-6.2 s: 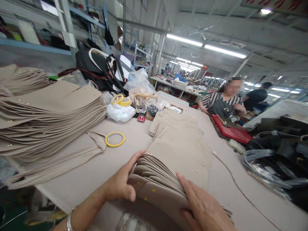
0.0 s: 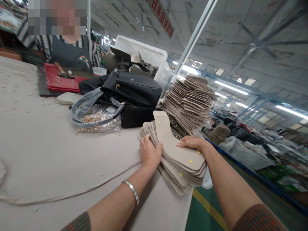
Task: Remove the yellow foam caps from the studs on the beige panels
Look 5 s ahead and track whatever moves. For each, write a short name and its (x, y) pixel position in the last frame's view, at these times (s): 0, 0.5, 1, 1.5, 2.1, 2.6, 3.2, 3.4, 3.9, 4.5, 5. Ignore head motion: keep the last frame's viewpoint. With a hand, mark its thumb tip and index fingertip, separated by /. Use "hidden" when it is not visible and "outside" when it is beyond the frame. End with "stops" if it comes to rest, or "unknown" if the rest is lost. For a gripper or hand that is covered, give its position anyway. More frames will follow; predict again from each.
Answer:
stack of curved beige panels with yellow caps: (173, 153) (169, 151) (170, 150) (167, 149) (170, 149) (167, 150) (168, 146) (169, 147) (170, 148) stops
left hand: (159, 144)/(150, 136) (154, 145)/(145, 135) (161, 147)/(147, 133) (151, 121)/(150, 118) (153, 118)/(150, 113) (155, 114)/(157, 112) (152, 114)/(154, 113) (152, 116)/(154, 115) (154, 117)/(154, 120) (169, 164)/(175, 148) (178, 170)/(178, 160)
right hand: (175, 146)/(178, 149) (172, 148)/(169, 146) (170, 134)/(172, 128) (168, 128)/(167, 120) (162, 141)/(166, 125) (155, 149)/(167, 126) (165, 136)/(175, 120) (166, 133)/(177, 117) (161, 143)/(166, 128) (191, 163)/(189, 148) (191, 173)/(192, 149)

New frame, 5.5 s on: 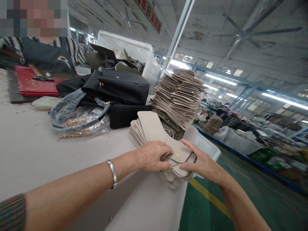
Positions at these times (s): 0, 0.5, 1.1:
left hand: (172, 168)/(172, 156) (170, 152)/(168, 154) (165, 131)/(162, 124)
right hand: (180, 164)/(182, 141) (181, 160)/(186, 137) (187, 151)/(182, 150)

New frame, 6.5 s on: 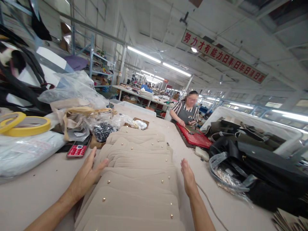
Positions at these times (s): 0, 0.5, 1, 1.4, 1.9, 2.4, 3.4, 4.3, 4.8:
fanned stack of beige panels with gold studs: (136, 176) (139, 166) (137, 164) (138, 160) (140, 160) (138, 162) (139, 160) (134, 164) (135, 165)
left hand: (106, 156)/(95, 147) (110, 154)/(102, 146) (112, 154)/(104, 146) (112, 156)/(103, 146) (113, 157)/(104, 146) (116, 159)/(106, 145) (124, 155)/(125, 145) (120, 145)/(116, 137) unknown

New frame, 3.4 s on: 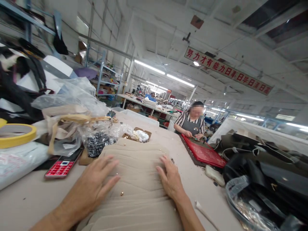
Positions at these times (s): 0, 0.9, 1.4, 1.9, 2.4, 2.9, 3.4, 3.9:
fanned stack of beige panels with gold studs: (136, 187) (130, 192) (130, 194) (133, 192) (130, 219) (131, 222) (127, 216) (134, 225)
left hand: (118, 178)/(120, 162) (114, 162)/(111, 151) unknown
right hand: (160, 166)/(160, 158) (139, 148)/(141, 145) (118, 151)/(121, 143) (142, 146)/(147, 147) (149, 154)/(154, 153) (119, 178)/(125, 161) (136, 163)/(139, 152) (153, 165)/(159, 157)

